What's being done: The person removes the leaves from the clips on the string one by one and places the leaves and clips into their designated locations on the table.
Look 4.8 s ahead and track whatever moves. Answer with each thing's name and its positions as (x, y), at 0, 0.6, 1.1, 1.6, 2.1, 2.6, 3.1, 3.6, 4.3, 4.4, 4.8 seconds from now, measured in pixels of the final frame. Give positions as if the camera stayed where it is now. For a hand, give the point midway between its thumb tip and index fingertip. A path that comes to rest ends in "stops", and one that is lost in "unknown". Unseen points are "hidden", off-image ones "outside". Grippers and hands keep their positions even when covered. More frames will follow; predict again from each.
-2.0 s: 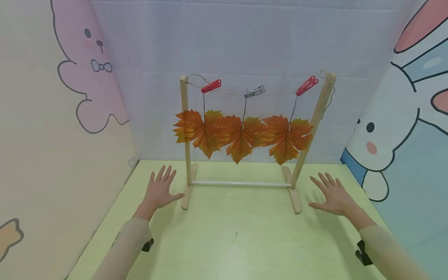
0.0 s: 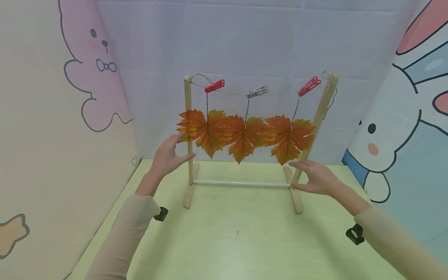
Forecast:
left hand: (189, 143) (196, 132) (202, 120) (205, 111) (206, 107) stops
right hand: (289, 175) (282, 166) (275, 161) (269, 156) (263, 149) (251, 133) (236, 112) (225, 95) (220, 84) stops

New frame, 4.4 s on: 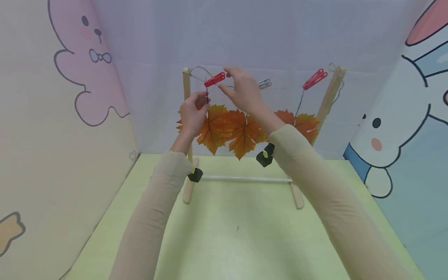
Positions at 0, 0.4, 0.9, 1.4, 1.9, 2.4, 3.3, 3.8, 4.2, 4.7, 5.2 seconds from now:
orange maple leaf: (211, 128) (210, 127) (210, 127) (210, 126) (205, 131) (201, 136) (190, 146) (186, 154) (182, 163) (174, 172) (172, 184)
red clothespin: (215, 79) (215, 79) (213, 82) (213, 83) (217, 77) (222, 78) (243, 98) (256, 110) (268, 122) (281, 143) (287, 158)
left hand: (208, 98) (207, 98) (207, 99) (207, 100) (206, 102) (203, 105) (193, 117) (189, 125) (185, 132) (179, 141) (180, 154)
right hand: (219, 77) (219, 77) (217, 79) (217, 81) (222, 76) (227, 76) (249, 97) (261, 108) (273, 122) (285, 142) (291, 159)

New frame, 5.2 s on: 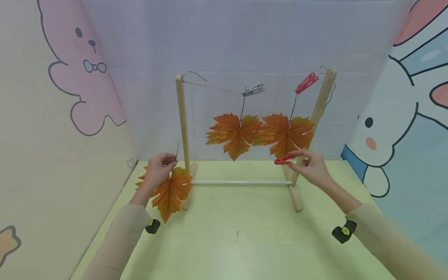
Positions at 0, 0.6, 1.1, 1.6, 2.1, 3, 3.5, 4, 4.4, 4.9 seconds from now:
orange maple leaf: (169, 191) (170, 204) (168, 209) (168, 214) (168, 218) (171, 224) (171, 223) (169, 225) (168, 229) (166, 232)
red clothespin: (283, 160) (287, 176) (290, 186) (291, 194) (291, 199) (291, 204) (290, 206) (292, 210) stops
left hand: (176, 161) (179, 173) (180, 179) (183, 185) (184, 192) (187, 203) (187, 205) (185, 207) (185, 212) (185, 216)
right hand: (287, 161) (290, 176) (293, 186) (295, 194) (295, 198) (294, 204) (293, 206) (295, 210) stops

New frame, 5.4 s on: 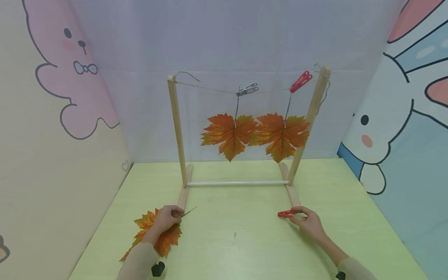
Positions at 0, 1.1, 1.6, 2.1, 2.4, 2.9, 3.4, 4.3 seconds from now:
left hand: (181, 217) (181, 200) (187, 182) (194, 162) (197, 153) (205, 141) (217, 127) (234, 112)
right hand: (289, 214) (288, 216) (289, 198) (284, 179) (280, 168) (274, 149) (269, 136) (261, 102)

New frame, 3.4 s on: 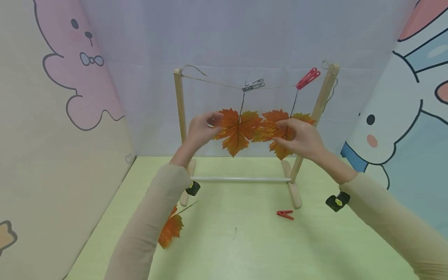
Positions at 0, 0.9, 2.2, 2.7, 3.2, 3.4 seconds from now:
left hand: (221, 123) (240, 108) (243, 103) stops
right hand: (274, 133) (267, 98) (259, 82) (258, 82) (259, 85) (260, 86)

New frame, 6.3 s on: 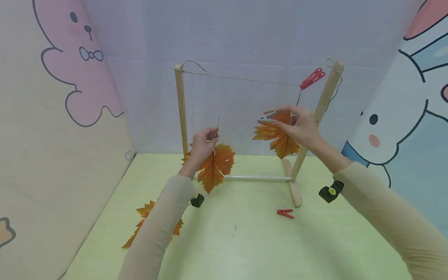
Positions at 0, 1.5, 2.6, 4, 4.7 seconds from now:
orange maple leaf: (212, 165) (206, 183) (203, 196) (200, 215) (198, 223)
gray clothespin: (268, 118) (276, 149) (278, 165) (280, 181) (279, 185)
left hand: (217, 135) (211, 150) (209, 161) (208, 178) (206, 187)
right hand: (274, 118) (281, 150) (282, 166) (283, 181) (284, 186)

